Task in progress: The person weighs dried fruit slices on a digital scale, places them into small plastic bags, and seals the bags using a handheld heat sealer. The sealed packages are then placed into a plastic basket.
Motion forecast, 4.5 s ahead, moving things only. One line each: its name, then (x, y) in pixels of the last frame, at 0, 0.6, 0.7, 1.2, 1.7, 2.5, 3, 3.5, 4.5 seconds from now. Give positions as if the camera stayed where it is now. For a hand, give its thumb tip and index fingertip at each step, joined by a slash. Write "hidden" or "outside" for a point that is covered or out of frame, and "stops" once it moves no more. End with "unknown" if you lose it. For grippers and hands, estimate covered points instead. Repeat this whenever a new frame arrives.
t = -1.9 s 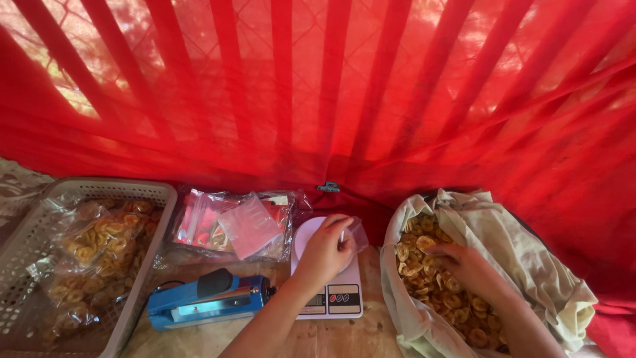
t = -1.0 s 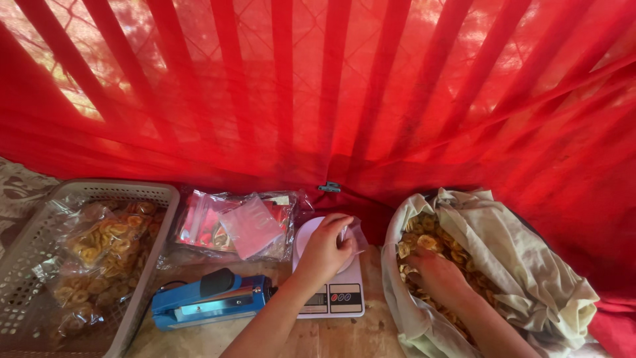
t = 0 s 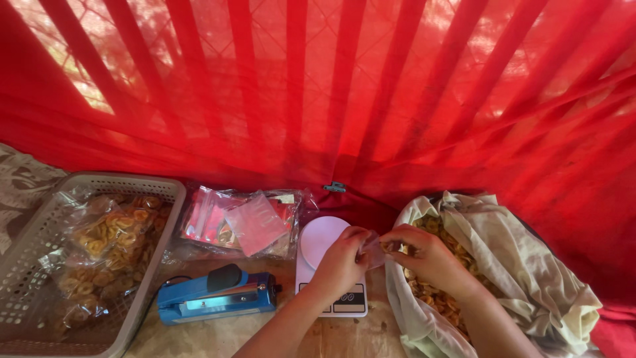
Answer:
small clear plastic bag: (373, 253) (360, 242) (361, 245) (371, 252) (363, 238) (367, 245) (367, 248) (363, 242) (369, 251)
left hand: (365, 256)/(372, 234) (349, 246)/(354, 223) (352, 248)/(356, 225) (363, 261)/(370, 239) (353, 243)/(359, 220) (357, 248)/(365, 226) (357, 249)/(363, 227) (354, 247)/(361, 224) (361, 256)/(368, 234)
right hand: (392, 256)/(382, 239) (431, 302)/(425, 296) (435, 295)/(427, 289) (387, 251)/(382, 242) (418, 284)/(412, 278) (405, 252)/(401, 244) (410, 257)/(406, 249) (403, 251)/(397, 243) (415, 266)/(413, 261)

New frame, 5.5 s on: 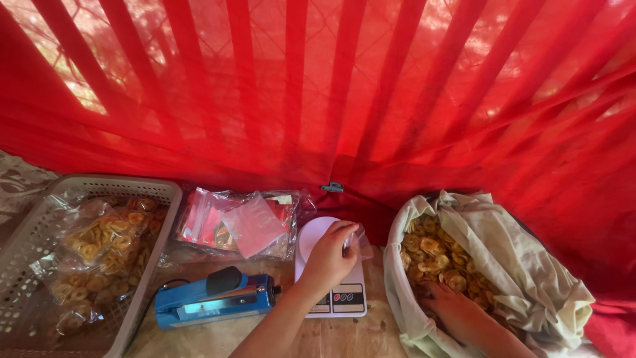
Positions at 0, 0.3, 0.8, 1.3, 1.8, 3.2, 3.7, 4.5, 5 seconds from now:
small clear plastic bag: (361, 244) (356, 246) (354, 246) (364, 249) (378, 252) (375, 253) (370, 248) (360, 250) (356, 249)
left hand: (354, 248)/(357, 227) (349, 251)/(353, 228) (347, 252)/(352, 228) (354, 253)/(361, 230) (369, 255)/(376, 235) (367, 261)/(374, 237) (360, 253)/(366, 230) (353, 254)/(359, 230) (348, 252)/(355, 227)
right hand: (435, 319)/(418, 304) (436, 320)/(423, 304) (436, 312)/(422, 296) (411, 245)/(411, 239) (396, 243)/(394, 236) (408, 250)/(405, 242) (435, 268)/(430, 257) (394, 274)/(391, 267) (384, 311)/(376, 300)

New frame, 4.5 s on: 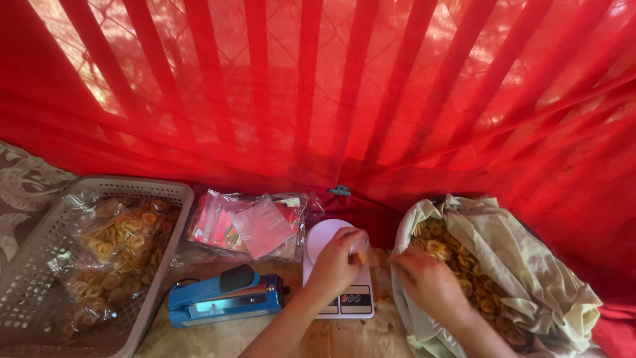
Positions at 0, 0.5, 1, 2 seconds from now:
small clear plastic bag: (364, 252) (361, 251) (357, 252) (378, 258)
left hand: (357, 256)/(363, 233) (353, 254)/(359, 230) (352, 256)/(359, 232) (375, 265)/(384, 242)
right hand: (398, 276)/(395, 269) (388, 314)/(380, 302) (396, 240)/(390, 226) (405, 265)/(408, 252)

